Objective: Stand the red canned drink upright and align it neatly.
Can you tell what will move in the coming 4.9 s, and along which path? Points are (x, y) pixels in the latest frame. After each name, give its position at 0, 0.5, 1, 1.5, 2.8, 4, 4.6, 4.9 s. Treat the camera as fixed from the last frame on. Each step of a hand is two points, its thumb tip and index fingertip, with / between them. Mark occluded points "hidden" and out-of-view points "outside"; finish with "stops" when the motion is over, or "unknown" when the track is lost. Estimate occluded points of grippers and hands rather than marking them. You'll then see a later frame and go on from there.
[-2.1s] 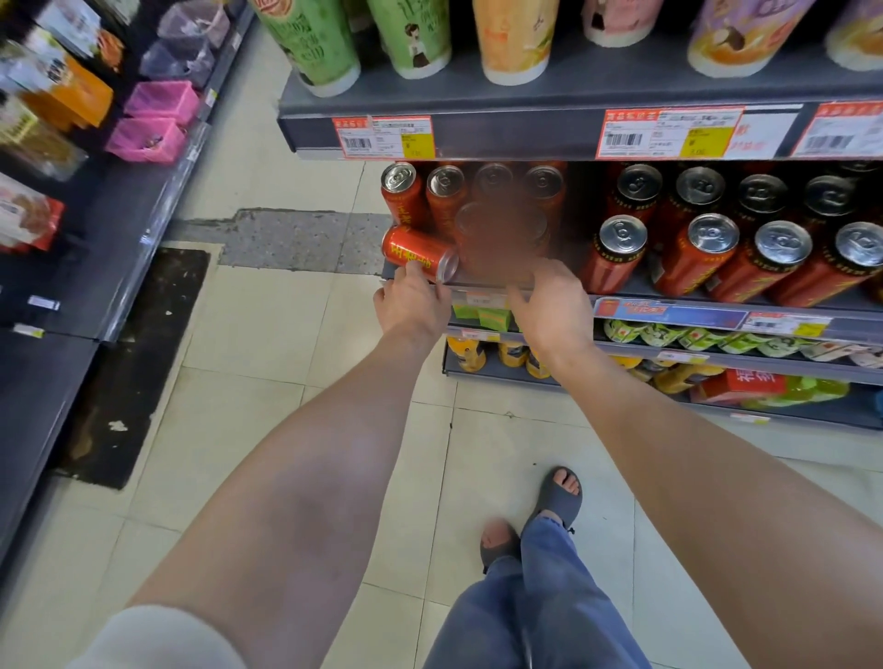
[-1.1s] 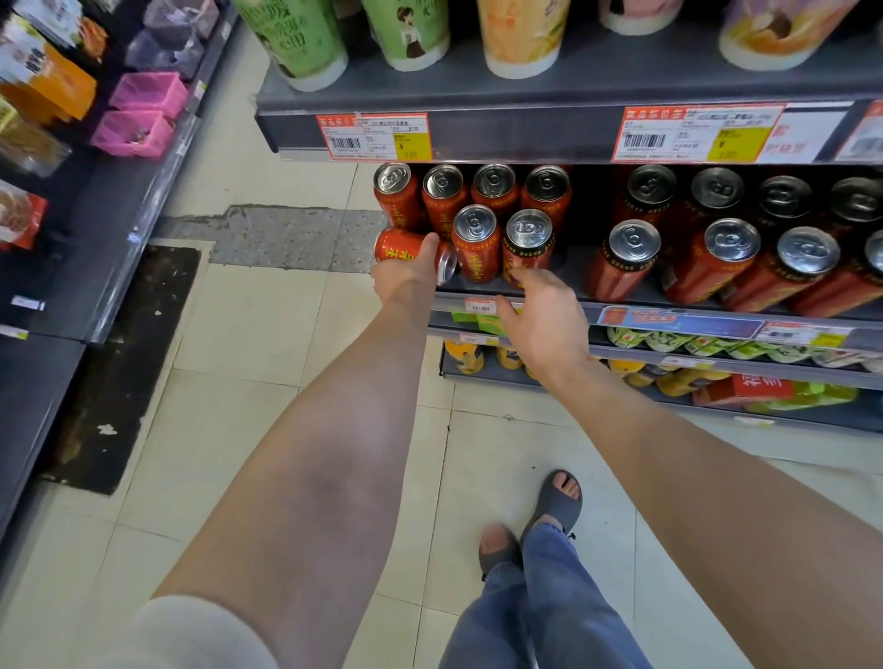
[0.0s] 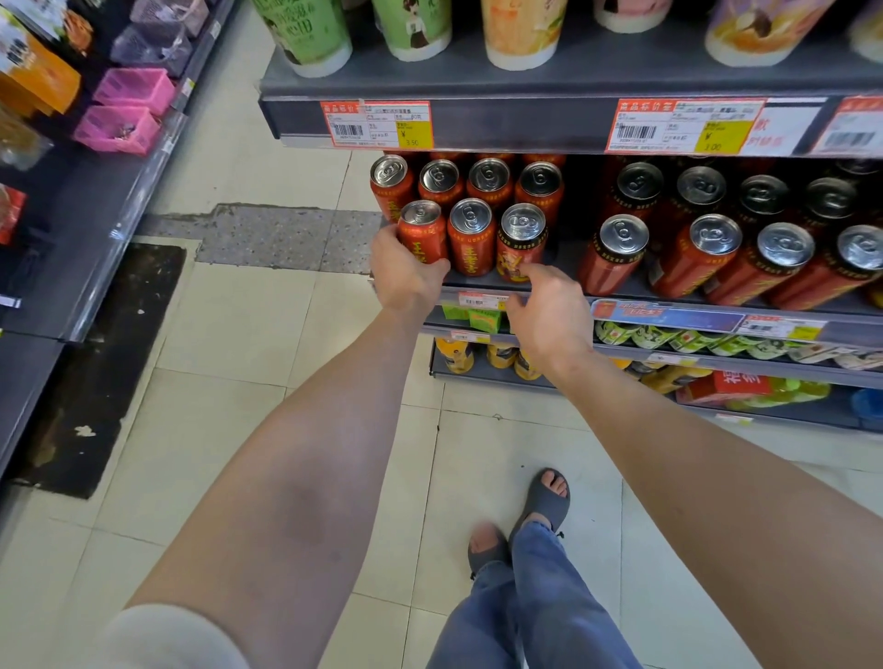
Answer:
red can with black rim: (520, 243) (520, 243) (520, 243) (520, 243) (520, 243) (526, 251) (510, 248) (491, 248)
red drink can: (695, 255) (695, 255) (695, 255) (695, 255) (695, 255) (686, 252) (685, 269) (628, 284)
left hand: (452, 265)/(407, 232) (443, 262)/(399, 228) (443, 253)/(401, 222) (508, 251)/(490, 189) (558, 266)/(527, 220) (564, 275)/(530, 227) (553, 276)/(512, 227) (535, 279)/(487, 226)
right hand: (521, 294)/(523, 268) (531, 288)/(540, 260) (537, 279)/(557, 260) (575, 286)/(590, 267) (686, 271)/(730, 252) (651, 264)/(708, 242) (647, 276)/(700, 257) (590, 296)/(640, 275)

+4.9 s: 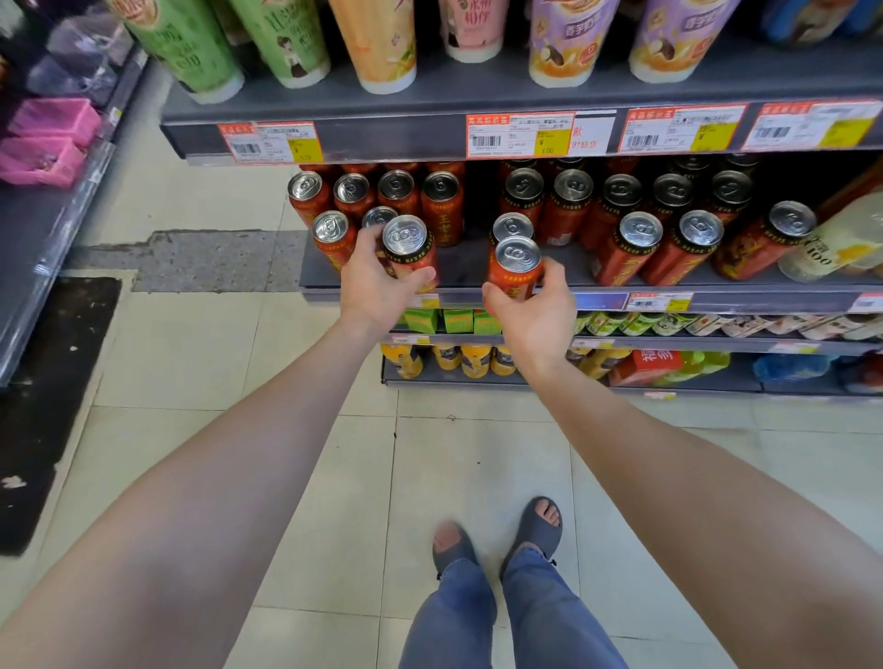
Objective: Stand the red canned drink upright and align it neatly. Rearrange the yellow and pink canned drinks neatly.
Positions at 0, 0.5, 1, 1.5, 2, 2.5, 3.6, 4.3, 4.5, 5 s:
red can with black rim: (410, 251) (356, 263) (341, 275) (355, 275) (473, 279) (568, 259) (570, 249) (583, 246) stops
red drink can: (515, 270) (446, 248) (438, 234) (438, 240) stops
left hand: (436, 272)/(392, 228) (375, 283)/(335, 241) (356, 291)/(317, 252) (372, 292)/(330, 248) (494, 303)/(460, 257) (591, 284)/(550, 242) (568, 274)/(546, 240) (571, 281)/(565, 246) (595, 270)/(586, 237) outside
right hand: (482, 282)/(526, 262) (415, 262)/(459, 240) (411, 250)/(454, 227) (411, 258)/(461, 235) (496, 304)/(499, 275) (565, 289)/(591, 256) (572, 269)/(584, 258) (610, 274)/(607, 260) (641, 278)/(632, 272) outside

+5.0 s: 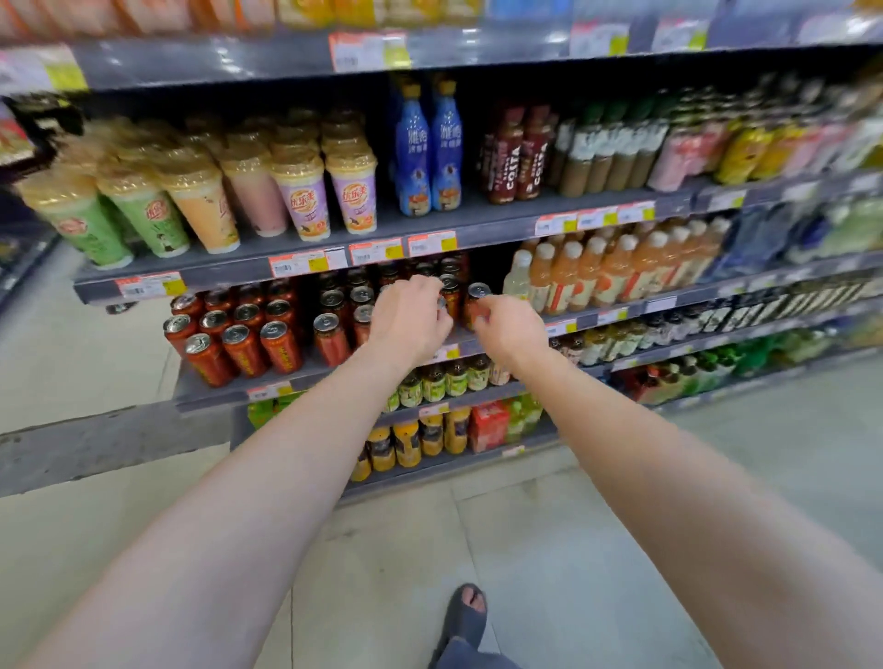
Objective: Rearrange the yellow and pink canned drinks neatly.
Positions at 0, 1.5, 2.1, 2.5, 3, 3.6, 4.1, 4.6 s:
left hand: (443, 307)/(435, 290) (872, 162)/(844, 155) (766, 144)/(753, 138) (748, 136)/(742, 115) (776, 154)/(734, 152) (784, 136)/(749, 120) (772, 151)/(739, 133) (781, 145)/(744, 130)
right hand: (483, 315)/(478, 320) outside (837, 136)/(828, 131) (814, 142)/(805, 139) (813, 140)/(805, 123) (825, 133)/(818, 117) (794, 141)/(793, 122) (777, 147)/(780, 126)

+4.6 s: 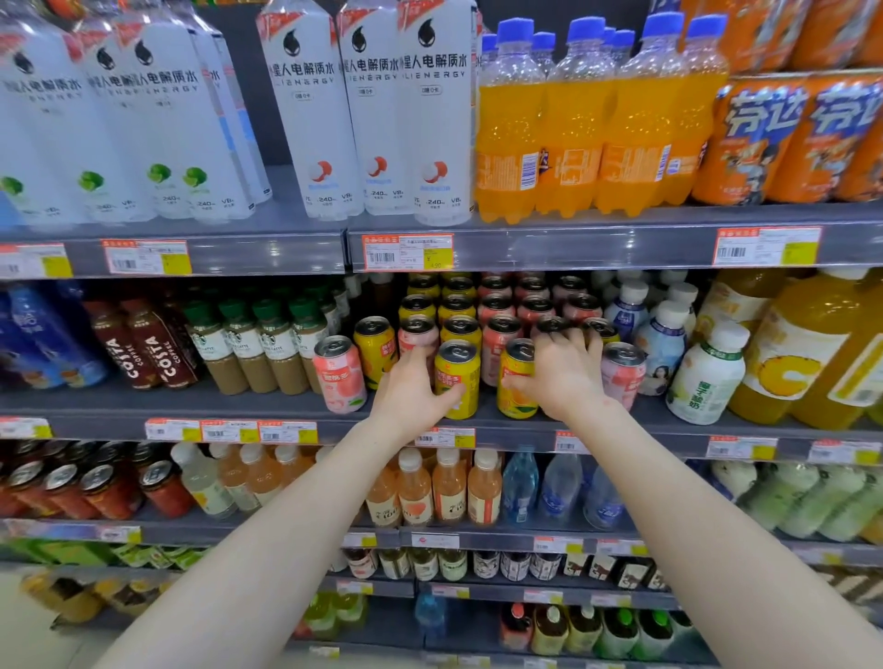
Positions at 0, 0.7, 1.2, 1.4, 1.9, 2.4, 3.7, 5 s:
yellow drink can: (517, 378) (503, 352) (430, 344) (398, 349) (390, 370) (404, 373) (407, 382) (407, 382)
pink drink can: (339, 375) (339, 375) (339, 375) (339, 375) (339, 375) (339, 375) (361, 335) (469, 314)
left hand: (468, 384)/(441, 346) (424, 384)/(400, 351) (413, 387)/(390, 348) (404, 396)/(381, 349) (409, 392)/(383, 366) (420, 393)/(398, 370) (384, 353)/(341, 327) (493, 335)/(448, 308)
right hand: (501, 377)/(537, 341) (485, 362)/(509, 327) (412, 357)/(425, 310) (382, 361)/(397, 299) (377, 383)/(385, 338) (392, 368)/(400, 335) (406, 350)/(408, 323) (475, 334)/(486, 303)

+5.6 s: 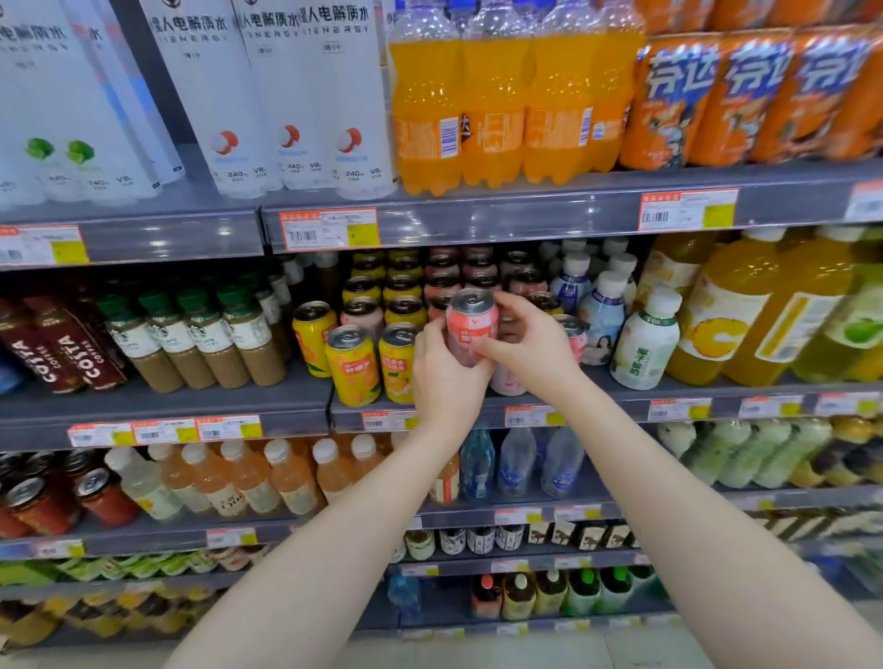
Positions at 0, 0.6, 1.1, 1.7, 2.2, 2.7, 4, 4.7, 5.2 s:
pink drink can: (470, 326) (468, 347) (469, 347) (466, 354) (465, 364) stops
pink drink can: (363, 319) (363, 319) (363, 319) (363, 319) (363, 319) (365, 315) (351, 291) (390, 293) (466, 303)
left hand: (495, 349)/(451, 318) (479, 366)/(453, 344) (476, 367)/(450, 354) (398, 347)/(391, 327) (376, 309)/(347, 304) (378, 311)/(354, 305) (370, 292)/(354, 269) (404, 307)/(380, 258) (485, 321)/(463, 260)
right hand: (478, 347)/(489, 294) (469, 358)/(478, 315) (473, 355)/(478, 320) (462, 346)/(476, 313) (458, 342)/(476, 313) (460, 346)/(479, 311) (460, 350)/(478, 317) (489, 320)/(509, 299) (541, 308)/(559, 298)

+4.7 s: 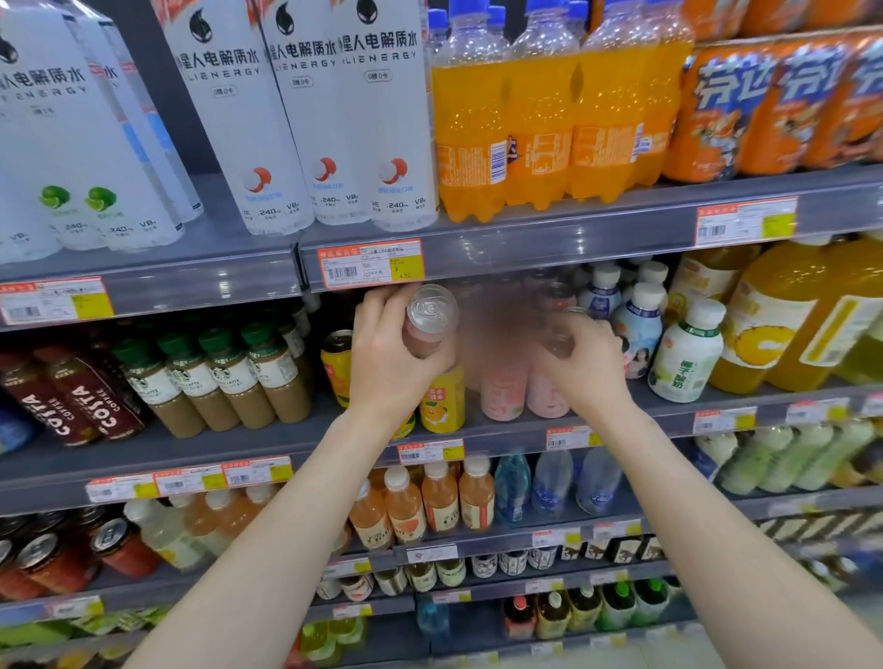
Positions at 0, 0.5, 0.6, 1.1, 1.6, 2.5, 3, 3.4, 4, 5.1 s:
pink drink can: (429, 323) (518, 331) (525, 330) (533, 351) (526, 345) (514, 351) (504, 360) (456, 377) (326, 395) (310, 414)
yellow drink can: (577, 322) (577, 322) (577, 322) (577, 322) (578, 322) (599, 298) (583, 311) (522, 335) (407, 329) (384, 321)
left hand: (446, 337)/(417, 288) (540, 351)/(513, 287) (550, 351)/(520, 289) (553, 358)/(528, 306) (545, 346)/(510, 298) (533, 347)/(498, 300) (525, 354)/(487, 306) (477, 372)/(443, 324) (343, 382)/(305, 340) (321, 396)/(290, 361)
right hand: (530, 343)/(547, 319) (580, 326)/(595, 314) (573, 327)/(590, 319) (566, 335)/(581, 333) (563, 326)/(577, 332) (584, 295)/(606, 280) (572, 316)/(595, 286) (512, 331)/(529, 300) (395, 321)/(414, 293) (367, 323)/(389, 301)

